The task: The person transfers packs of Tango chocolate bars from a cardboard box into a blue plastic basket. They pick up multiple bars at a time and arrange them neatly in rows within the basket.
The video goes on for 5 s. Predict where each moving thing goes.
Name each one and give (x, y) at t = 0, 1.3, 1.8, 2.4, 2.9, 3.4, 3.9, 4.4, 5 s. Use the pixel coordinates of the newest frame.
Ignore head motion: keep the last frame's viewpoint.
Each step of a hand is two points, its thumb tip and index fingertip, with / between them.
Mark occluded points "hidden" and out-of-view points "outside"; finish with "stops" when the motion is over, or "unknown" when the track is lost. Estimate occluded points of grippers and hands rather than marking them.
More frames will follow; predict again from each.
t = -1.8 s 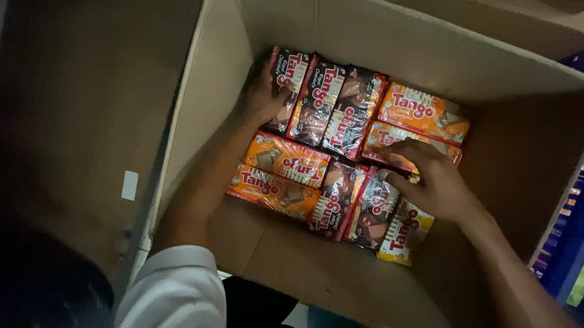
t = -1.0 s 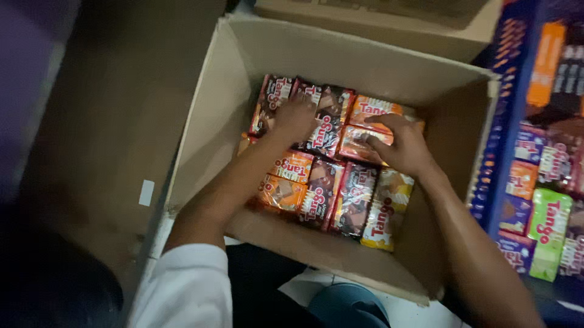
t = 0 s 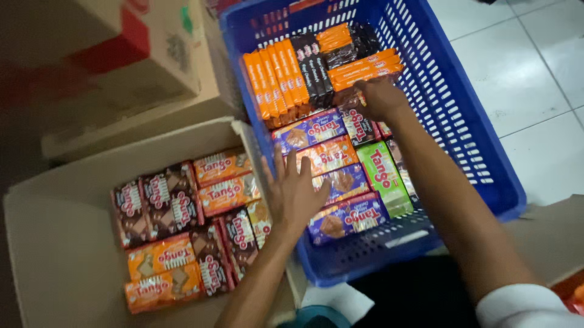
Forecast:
bunch of orange Tango packs: (365, 73) (373, 81) (365, 99) (310, 179) (188, 272) (215, 192) (241, 175) (246, 177) (240, 180)
left hand: (327, 182)/(306, 162) (327, 185)/(306, 167) (324, 182)/(306, 166) (290, 170)/(297, 166) (184, 260)/(182, 216) (225, 176)/(190, 174) (250, 163)/(219, 148) (239, 155)/(229, 140) (295, 154)/(288, 141)
right hand: (358, 106)/(354, 87) (359, 89)/(353, 82) (357, 103)/(347, 97) (326, 204)/(328, 136) (228, 247)/(221, 209) (252, 228)/(254, 215) (251, 227)/(254, 211) (245, 226)/(239, 203) (333, 121)/(340, 105)

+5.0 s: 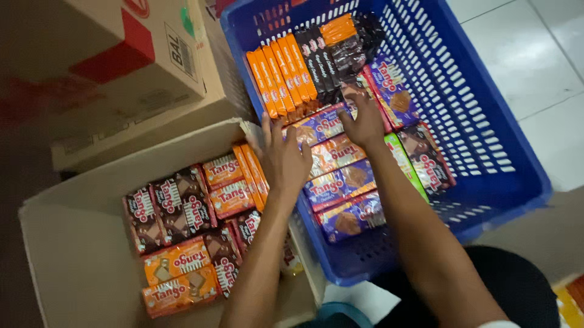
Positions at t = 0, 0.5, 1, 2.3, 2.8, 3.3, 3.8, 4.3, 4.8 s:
bunch of dark brown Tango packs: (319, 65) (315, 52) (317, 52) (262, 187) (193, 206) (230, 180) stops
left hand: (303, 147)/(295, 134) (303, 146)/(295, 131) (303, 148)/(294, 134) (253, 188)/(215, 163) (204, 207)/(177, 191) (232, 185)/(217, 176) (242, 183)/(210, 171) (249, 181)/(211, 169) (303, 154)/(282, 127)
right hand: (339, 112)/(346, 95) (313, 79)/(315, 64) (320, 86)/(309, 59) (298, 206)/(291, 163) (255, 246)/(239, 207) (267, 241)/(248, 206) (264, 242)/(247, 206) (263, 239)/(249, 206) (334, 141)/(335, 127)

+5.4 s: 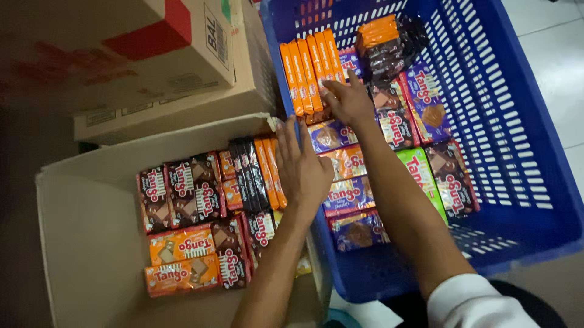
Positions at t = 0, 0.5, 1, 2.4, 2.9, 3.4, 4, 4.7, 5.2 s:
bunch of orange Tango packs: (326, 62) (335, 71) (361, 70) (209, 183) (221, 177) (223, 176) (221, 184) stops
bunch of orange Tango packs: (299, 77) (299, 77) (299, 77) (299, 77) (299, 77) (299, 77) (299, 77) (298, 67) (297, 64)
left hand: (319, 162)/(302, 123) (320, 161)/(298, 122) (317, 148)/(310, 123) (228, 177)/(198, 168) (236, 166)/(205, 158) (240, 167)/(209, 158) (322, 166)/(298, 129) (314, 169)/(296, 124) (312, 167)/(294, 124)
right hand: (325, 93)/(325, 83) (333, 85)/(355, 63) (377, 72)/(382, 66) (262, 228)/(269, 197) (262, 224)/(271, 196) (264, 222)/(270, 198) (347, 154)/(347, 141) (297, 99)/(293, 79) (297, 103)/(294, 85)

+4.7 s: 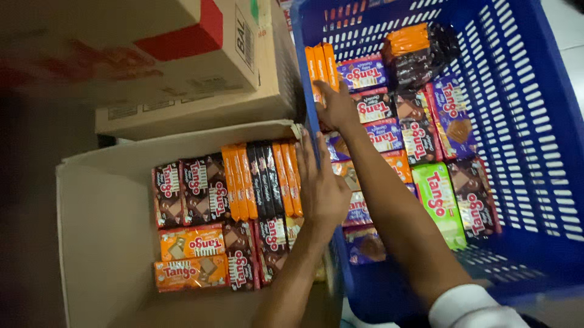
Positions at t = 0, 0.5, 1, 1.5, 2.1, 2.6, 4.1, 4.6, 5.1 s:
bunch of orange Tango packs: (323, 71) (324, 68) (341, 90) (355, 174) outside (269, 248) (267, 237) stops
left hand: (333, 177)/(319, 131) (331, 175)/(317, 130) (333, 176)/(318, 133) (330, 178)/(323, 144) (263, 326)/(259, 257) (268, 261)/(268, 230) (327, 210)/(320, 179) (369, 189)/(358, 165) (365, 193)/(355, 170)
right hand: (317, 102)/(315, 82) (318, 106)/(315, 88) (340, 92)/(350, 64) (403, 196)/(429, 103) outside/(238, 277) (300, 262)/(294, 213) (373, 234)/(369, 196) (442, 181)/(443, 157) (411, 197)/(408, 171)

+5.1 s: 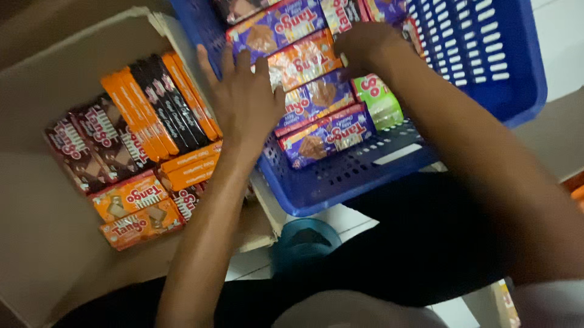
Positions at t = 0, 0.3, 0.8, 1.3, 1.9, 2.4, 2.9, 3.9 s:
bunch of dark brown Tango packs: hidden hidden hidden hidden outside outside outside (126, 305)
left hand: (281, 87)/(261, 61) (278, 83)/(258, 60) (271, 81)/(253, 59) (272, 82)/(256, 61) (275, 85)/(259, 57) (281, 82)/(263, 61) (277, 75)/(259, 55) (167, 281)/(106, 253)
right hand: (341, 81)/(335, 52) (329, 137)/(321, 116) (324, 133)/(318, 115) (317, 143)/(302, 128) outside outside outside (147, 280)/(129, 196)

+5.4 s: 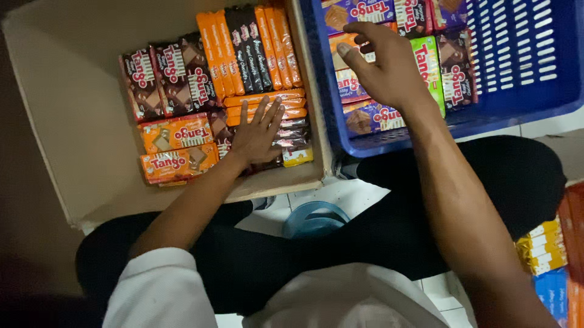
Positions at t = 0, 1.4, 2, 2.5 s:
bunch of dark brown Tango packs: (278, 141) (299, 136) hidden hidden
left hand: (283, 152)/(283, 108) (358, 67)/(359, 48) outside outside
right hand: (342, 48)/(344, 28) (418, 20)/outside outside outside

